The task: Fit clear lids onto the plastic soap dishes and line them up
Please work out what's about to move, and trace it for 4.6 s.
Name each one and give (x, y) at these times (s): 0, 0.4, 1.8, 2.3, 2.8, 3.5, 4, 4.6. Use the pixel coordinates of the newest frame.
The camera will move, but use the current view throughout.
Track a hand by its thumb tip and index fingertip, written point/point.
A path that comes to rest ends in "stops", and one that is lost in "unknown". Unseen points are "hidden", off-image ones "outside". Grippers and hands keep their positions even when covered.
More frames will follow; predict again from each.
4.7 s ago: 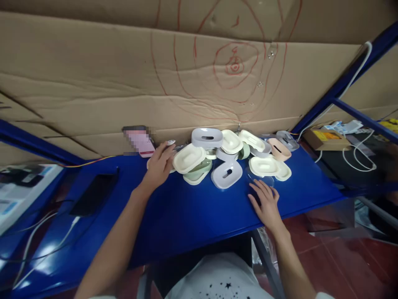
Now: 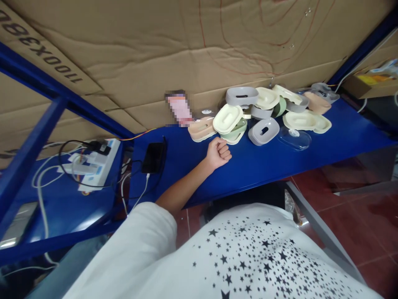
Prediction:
cream soap dish base: (234, 140) (234, 140) (234, 140) (234, 140) (234, 140) (234, 140) (231, 153) (232, 158)

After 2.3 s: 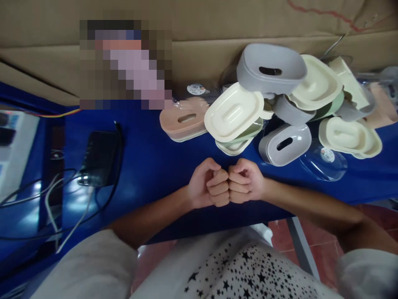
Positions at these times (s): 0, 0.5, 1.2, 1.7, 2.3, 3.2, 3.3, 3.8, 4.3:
cream soap dish base: (235, 149) (235, 149) (235, 149) (227, 173) (229, 183) (221, 206) stops
green oval slotted soap tray: (246, 135) (246, 135) (246, 135) (246, 135) (246, 135) (229, 185) (228, 188) (227, 193) (224, 195)
cream soap dish base: (234, 112) (234, 112) (234, 112) (234, 112) (234, 112) (215, 146) (215, 152) (204, 130) (204, 130)
left hand: (223, 167)/(205, 182) (243, 211)/(229, 200) (226, 191)/(232, 171) (222, 184)/(215, 181) (226, 193)/(228, 177) (214, 174)/(218, 147) (213, 177)/(220, 150) (219, 191)/(223, 181) (219, 186)/(224, 181)
right hand: (233, 170)/(249, 179) (232, 195)/(234, 186) (237, 173)/(229, 161) (246, 168)/(235, 160) (249, 172)/(232, 163) (238, 206)/(227, 194) (237, 211)/(225, 198) (241, 208)/(229, 209) (239, 209)/(229, 209)

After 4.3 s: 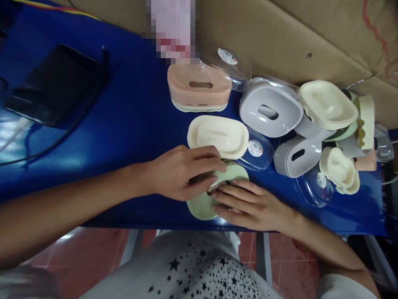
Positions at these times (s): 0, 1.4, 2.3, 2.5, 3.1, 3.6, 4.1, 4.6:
green oval slotted soap tray: (217, 190) (213, 189) (213, 189) (213, 189) (224, 173) (228, 174) (213, 175) (208, 176)
clear lid with sticker: (256, 151) (224, 161) (215, 186) (214, 189) (226, 172) (229, 173) (210, 202) (212, 173)
grey slotted soap tray: (298, 155) (298, 155) (298, 155) (298, 155) (298, 155) (297, 158) (286, 183) (279, 178)
left hand: (215, 177)/(223, 173) (207, 148)/(226, 139) (220, 148)/(221, 162) (222, 166)/(220, 167) (218, 185)/(235, 155) (216, 196)/(236, 157) (197, 205)/(213, 187) (201, 193)/(222, 160)
right hand: (225, 211)/(214, 209) (246, 187)/(229, 180) (234, 208)/(217, 208) (227, 209)/(215, 213) (241, 199)/(235, 173) (269, 172)/(284, 140) (265, 200)/(272, 167) (247, 191)/(250, 163)

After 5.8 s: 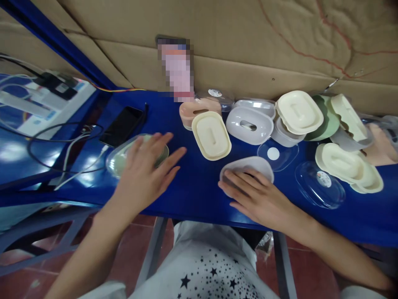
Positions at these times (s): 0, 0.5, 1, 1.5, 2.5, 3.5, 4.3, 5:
cream soap dish base: (211, 135) (221, 158) (220, 168) (221, 160) (221, 160) hidden hidden hidden
grey slotted soap tray: (247, 174) (248, 180) (253, 166) (223, 165) (228, 166) (229, 165) (190, 146) (182, 144)
clear lid with sticker: (277, 154) (277, 154) (277, 154) (277, 154) (238, 162) (231, 163) (190, 143) (182, 141)
clear lid with sticker: (321, 184) (321, 184) (321, 184) (321, 184) (321, 184) (321, 184) (314, 183) (257, 165)
left hand: (175, 167)/(188, 148) (210, 160)/(213, 161) (217, 141)/(222, 141) (216, 180)/(225, 154) (220, 183)/(224, 138) (224, 182)/(231, 152) (206, 165)/(225, 154) (229, 194)/(248, 193)
right hand: (232, 199)/(221, 182) (251, 197)/(249, 183) (249, 187)/(247, 170) (228, 190)/(222, 171) (260, 155)/(260, 138) (244, 171)/(242, 149) (291, 163)/(298, 168) (266, 195)/(252, 173)

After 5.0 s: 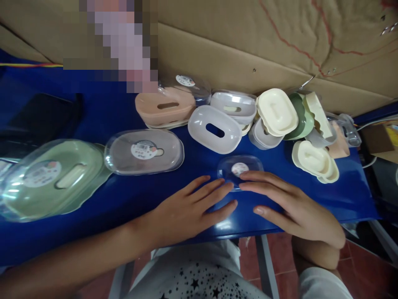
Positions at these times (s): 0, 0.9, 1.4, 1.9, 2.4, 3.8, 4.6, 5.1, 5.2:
grey slotted soap tray: (215, 130) (224, 145) (220, 180) (222, 193) (226, 198) (209, 183) (207, 171) stops
clear lid with sticker: (240, 172) (211, 174) (208, 155) (208, 155) (208, 155) (224, 144) (208, 167) stops
cream soap dish base: (277, 112) (277, 112) (277, 112) (285, 128) (232, 190) (123, 198) stops
left hand: (211, 207)/(232, 203) (202, 190)/(215, 177) (194, 188)/(211, 188) (218, 216)/(217, 195) (215, 218)/(225, 205) (205, 203)/(208, 193) (200, 189)/(215, 178) (205, 192)/(211, 181) (205, 193)/(210, 180)
right hand: (253, 208)/(236, 185) (241, 166)/(237, 151) (271, 157)/(263, 137) (294, 154)/(293, 145) (248, 219)/(239, 219) (240, 166)/(230, 149) (237, 187)/(220, 179) stops

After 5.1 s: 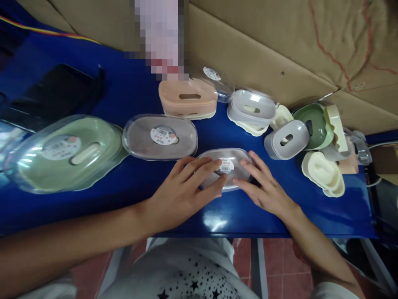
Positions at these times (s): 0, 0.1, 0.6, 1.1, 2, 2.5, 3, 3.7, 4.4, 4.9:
grey slotted soap tray: (225, 170) (224, 170) (212, 182) (127, 187) stops
clear lid with sticker: (226, 167) (225, 166) (213, 179) (118, 185) stops
grey slotted soap tray: (287, 140) (287, 140) (287, 140) (280, 162) (251, 198) (250, 194) (245, 190) (243, 186) (246, 182) (244, 181)
cream soap dish base: (281, 116) (281, 116) (281, 116) (281, 116) (267, 162) (244, 166) (240, 209) (236, 182) (242, 183) (241, 182)
left hand: (217, 189)/(226, 178) (217, 190)/(225, 178) (199, 201)/(208, 195) unknown
right hand: (246, 185)/(234, 180) (243, 186)/(234, 179) (244, 195)/(246, 168) (254, 172)/(251, 162) (264, 190)/(257, 185) (268, 169)/(258, 155) (253, 199)/(245, 168) (255, 189)/(251, 176) (257, 182)/(247, 166) (270, 150)/(265, 127)

